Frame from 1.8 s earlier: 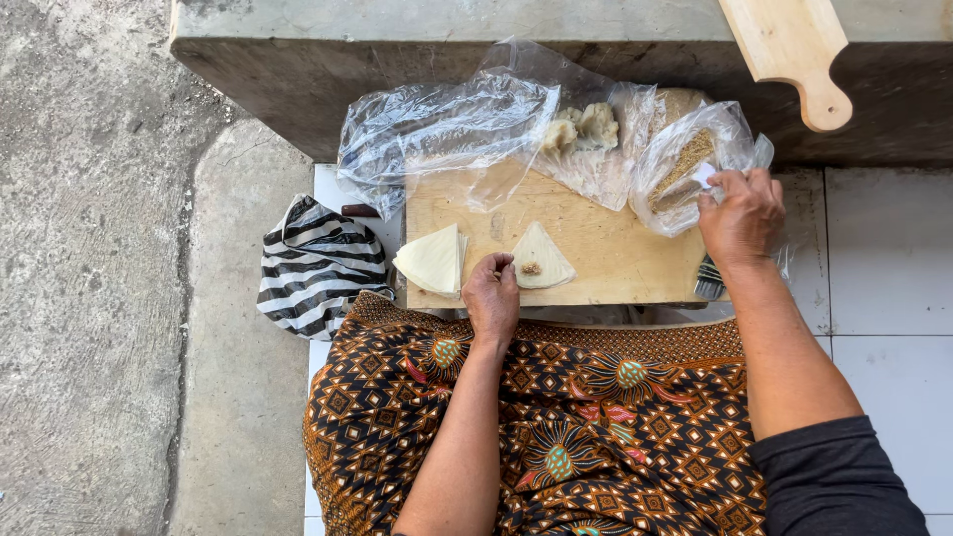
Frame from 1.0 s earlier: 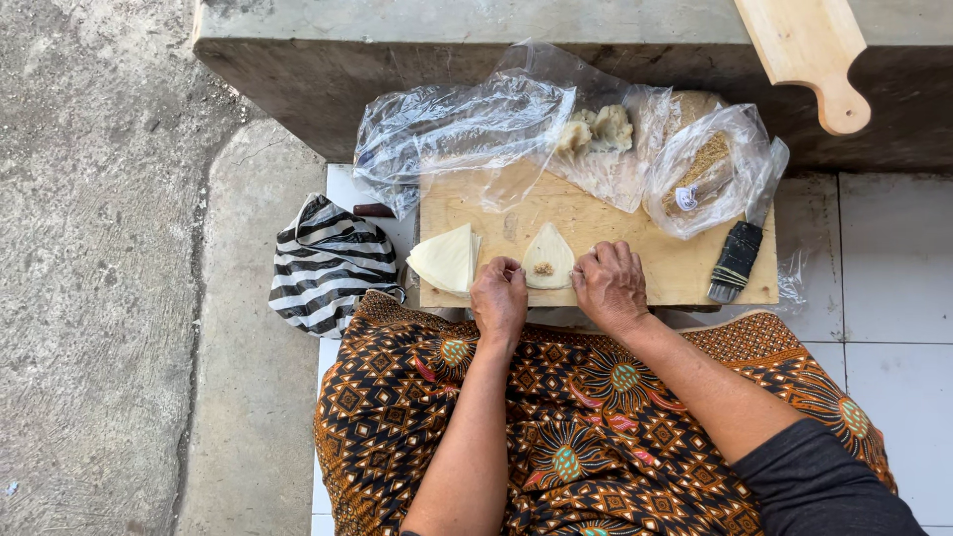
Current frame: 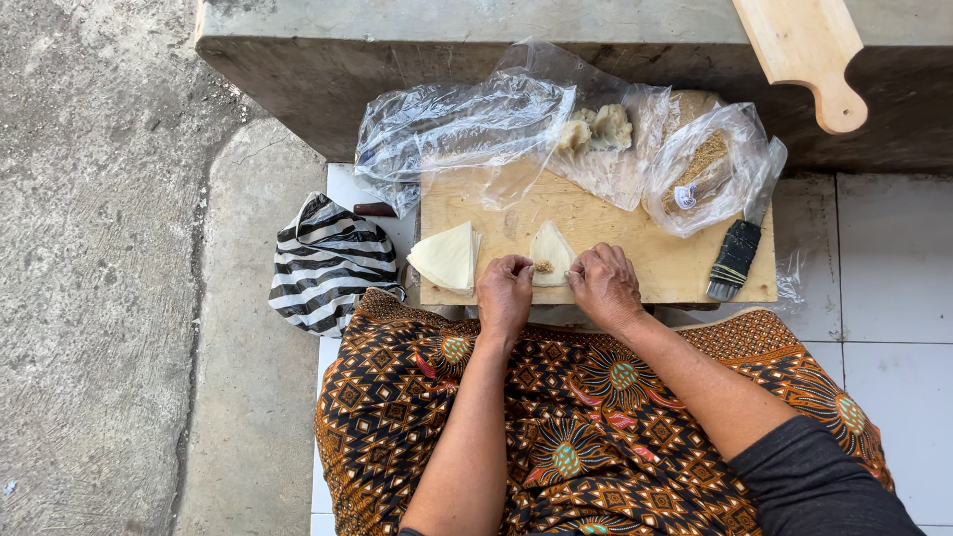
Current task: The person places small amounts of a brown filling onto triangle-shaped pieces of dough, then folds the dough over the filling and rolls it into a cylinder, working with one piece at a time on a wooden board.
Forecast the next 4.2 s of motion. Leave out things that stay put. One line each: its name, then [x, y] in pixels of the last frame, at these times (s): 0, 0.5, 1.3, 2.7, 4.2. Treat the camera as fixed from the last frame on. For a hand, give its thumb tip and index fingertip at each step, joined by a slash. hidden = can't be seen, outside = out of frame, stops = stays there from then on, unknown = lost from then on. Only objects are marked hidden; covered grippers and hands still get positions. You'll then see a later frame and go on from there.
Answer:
right hand: [570, 276]/[578, 269] [562, 276]/[567, 267] [562, 278]/[551, 269] [560, 269]/[555, 261] [558, 257]/[551, 246]

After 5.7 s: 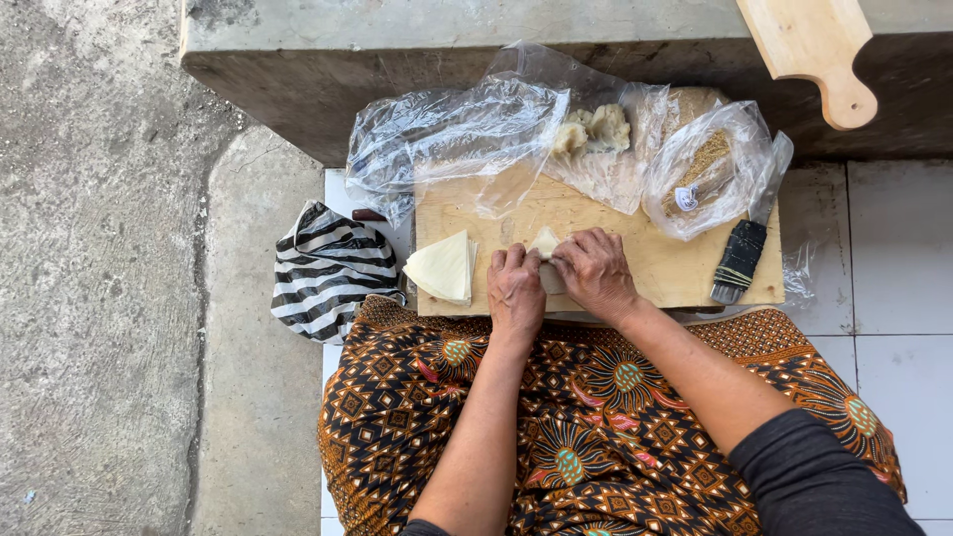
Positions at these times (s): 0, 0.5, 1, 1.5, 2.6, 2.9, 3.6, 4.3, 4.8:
triangular dough wrapper with filling: [543, 247] [543, 247] [542, 245] [533, 248] [552, 278] [600, 304] hidden hidden hidden
left hand: [530, 271]/[536, 251] [529, 266]/[536, 255] [539, 277]/[529, 250] [535, 271]/[531, 241] [543, 271]/[540, 276] [528, 273]/[515, 266] [542, 275]/[535, 273] [550, 276]/[542, 272] [552, 275]/[544, 272]
right hand: [563, 262]/[563, 253] [556, 270]/[549, 253] [549, 271]/[547, 244] [546, 262]/[546, 230] [566, 293]/[568, 282] [596, 305]/[603, 297] [684, 191]/[686, 170] [670, 186]/[673, 186] [671, 190]/[677, 182]

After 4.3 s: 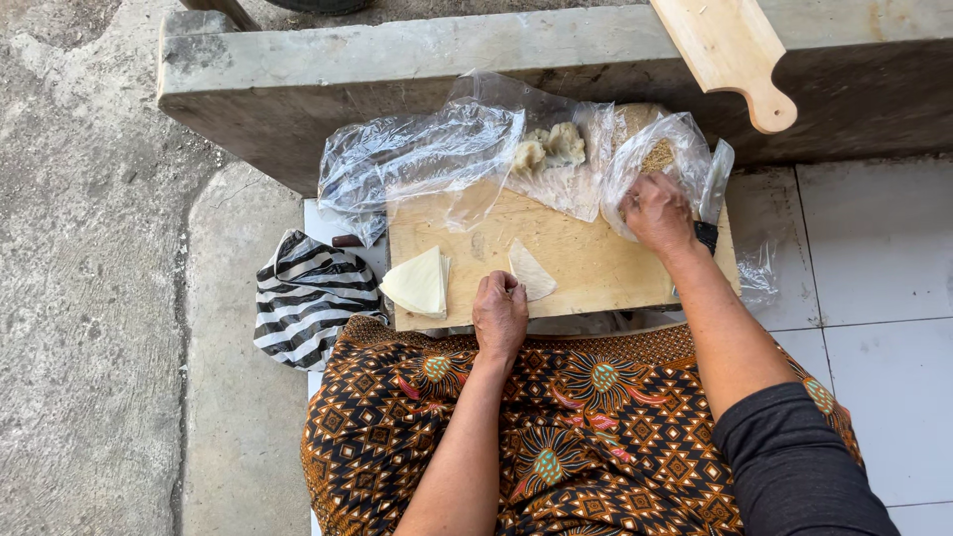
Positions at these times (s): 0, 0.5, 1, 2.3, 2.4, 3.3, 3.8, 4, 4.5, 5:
small plastic spoon: [636, 198] [632, 197] [632, 193] hidden hidden hidden [639, 209] [588, 244] [507, 284] [544, 260]
left hand: [520, 287]/[511, 284] [521, 286]/[513, 284] [521, 287]/[513, 284] [522, 284]/[514, 284] [522, 284]/[514, 283] [522, 283]/[512, 284] [506, 285]/[495, 280] [497, 286]/[491, 280] [496, 284]/[491, 282] [492, 278]/[491, 274]
right hand: [629, 195]/[632, 195] [630, 199]/[635, 191] [632, 196]/[638, 187] [617, 201]/[618, 208] [614, 210]/[612, 210] [626, 224]/[623, 216] [645, 208]/[650, 201] [597, 241]/[597, 235] [531, 292]/[516, 281] [560, 258]/[562, 252]

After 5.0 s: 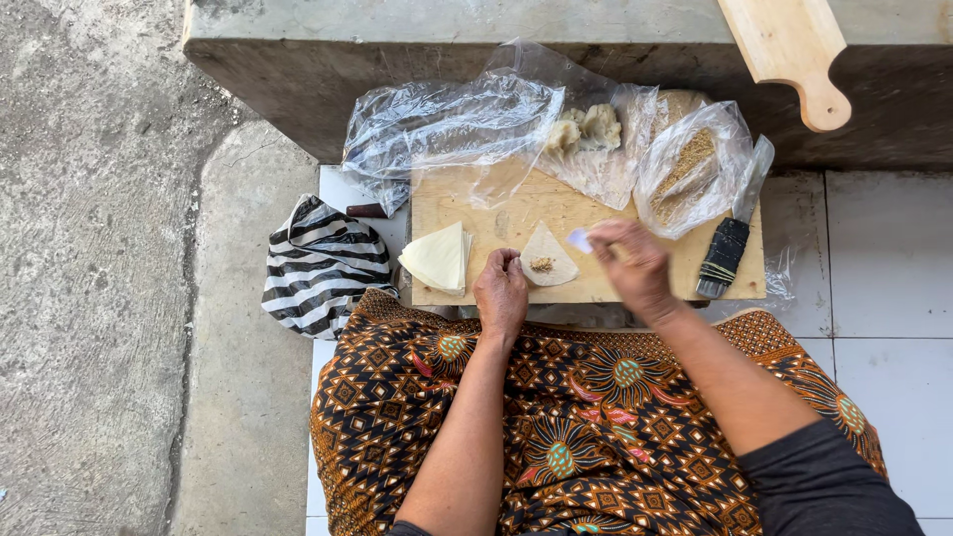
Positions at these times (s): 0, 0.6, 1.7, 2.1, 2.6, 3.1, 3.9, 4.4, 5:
thin triangular dough wrapper: [545, 259] [547, 258] [542, 252] [541, 250] [543, 247] [542, 252] [540, 250] [539, 240] [537, 234]
left hand: [515, 259]/[514, 254] [532, 265]/[520, 252] [530, 269]/[529, 252] [530, 267]/[537, 262] [536, 262]/[535, 256] [535, 264]/[530, 263] [536, 259]/[534, 250] [540, 278]/[530, 243] [527, 269]/[528, 232]
right hand: [591, 243]/[595, 237] [648, 218]/[651, 223] [563, 279]/[556, 267] [556, 265]/[557, 259] [555, 263]/[551, 259] [552, 262]/[555, 258] [561, 257]/[553, 250] [548, 273]/[551, 240] [548, 255]/[551, 217]

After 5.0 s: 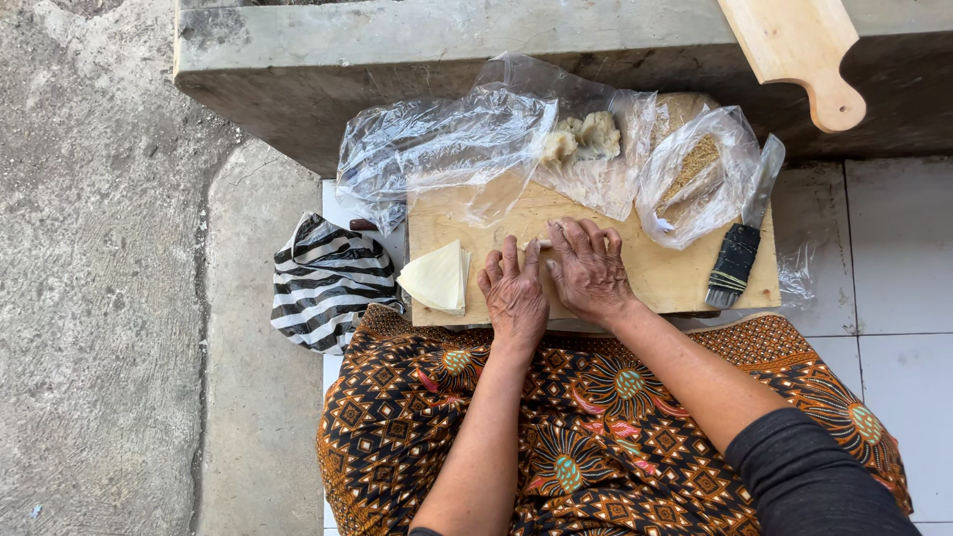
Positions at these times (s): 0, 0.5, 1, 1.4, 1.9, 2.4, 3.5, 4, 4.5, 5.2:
thin triangular dough wrapper: [541, 244] [546, 233] [582, 310] [646, 332] hidden hidden hidden hidden hidden hidden
clear plastic bag of dough rolls: hidden hidden hidden [589, 379] [589, 379] [561, 334] [587, 358] stops
left hand: [533, 280]/[531, 243] [523, 269]/[520, 254] [566, 330]/[565, 322] [579, 441]/[570, 430] [589, 447]/[572, 420] [511, 333]/[486, 329] [571, 446]/[558, 430] outside/[465, 512] outside [573, 532]/[583, 485]
right hand: [553, 266]/[554, 227] [551, 242]/[563, 238] [587, 322]/[592, 313] [643, 339]/[644, 325] [626, 344]/[633, 332] [599, 332]/[611, 322] [625, 390]/[626, 364] [814, 384]/[801, 373] [736, 401]/[737, 396] [710, 372]/[713, 370]

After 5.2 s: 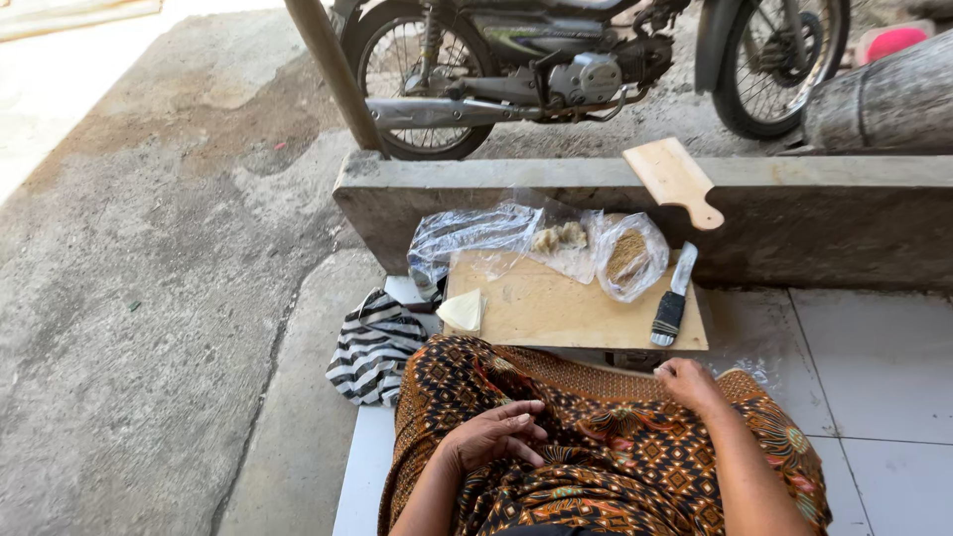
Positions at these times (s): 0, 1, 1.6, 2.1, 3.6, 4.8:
stack of triangular dough wrappers: [462, 311] [477, 299] [475, 299] [500, 290] [548, 373] [542, 381]
left hand: [527, 416]/[542, 406] [503, 382]/[522, 379] [511, 380]/[525, 383] [504, 378]/[522, 380] [522, 364]/[531, 354] [488, 351]/[546, 355]
right hand: [652, 368]/[658, 373] [477, 305]/[479, 299] [473, 317]/[477, 300] [500, 286]/[499, 284] [573, 356]/[564, 348] [551, 373]/[549, 363]

